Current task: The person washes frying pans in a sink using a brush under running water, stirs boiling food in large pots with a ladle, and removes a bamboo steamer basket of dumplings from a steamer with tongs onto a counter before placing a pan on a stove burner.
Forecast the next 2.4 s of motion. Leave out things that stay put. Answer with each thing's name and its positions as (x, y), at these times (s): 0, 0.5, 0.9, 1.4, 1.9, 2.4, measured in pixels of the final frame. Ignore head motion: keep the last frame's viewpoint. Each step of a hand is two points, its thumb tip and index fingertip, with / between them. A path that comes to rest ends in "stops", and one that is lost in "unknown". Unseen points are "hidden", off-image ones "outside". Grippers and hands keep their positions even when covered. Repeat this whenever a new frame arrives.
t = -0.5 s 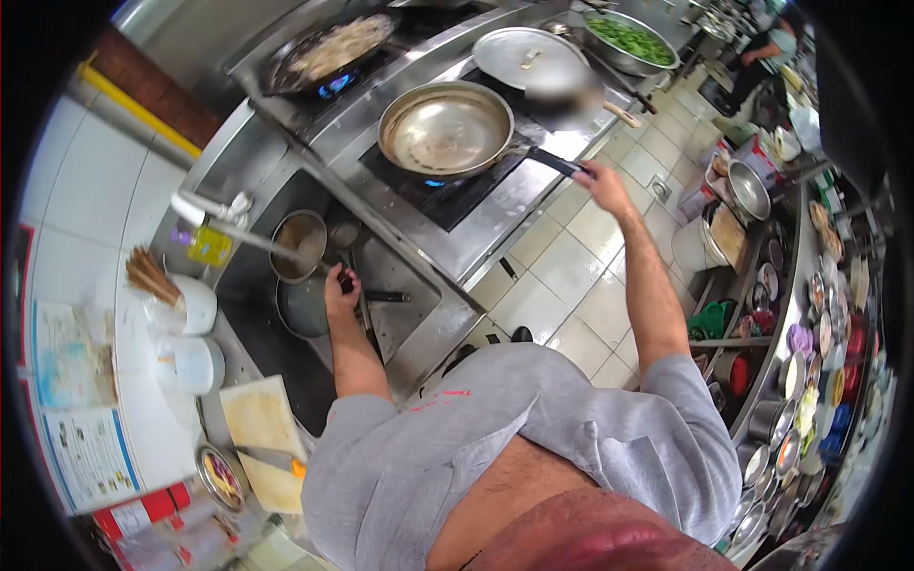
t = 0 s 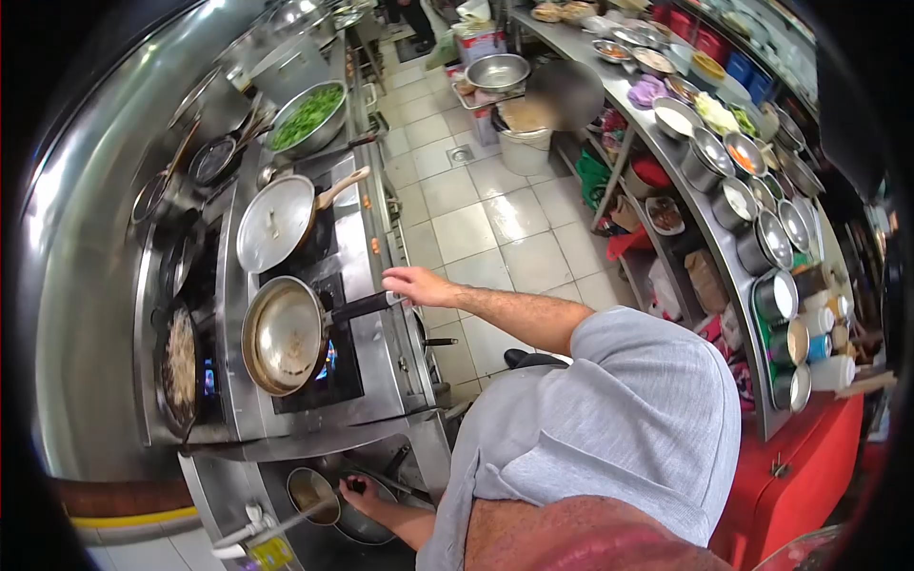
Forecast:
right hand: (386, 283)/(385, 279) (537, 308)/(533, 318) (527, 328)/(528, 336) (541, 345)/(547, 348) (540, 342)/(545, 341) (536, 340)/(540, 340)

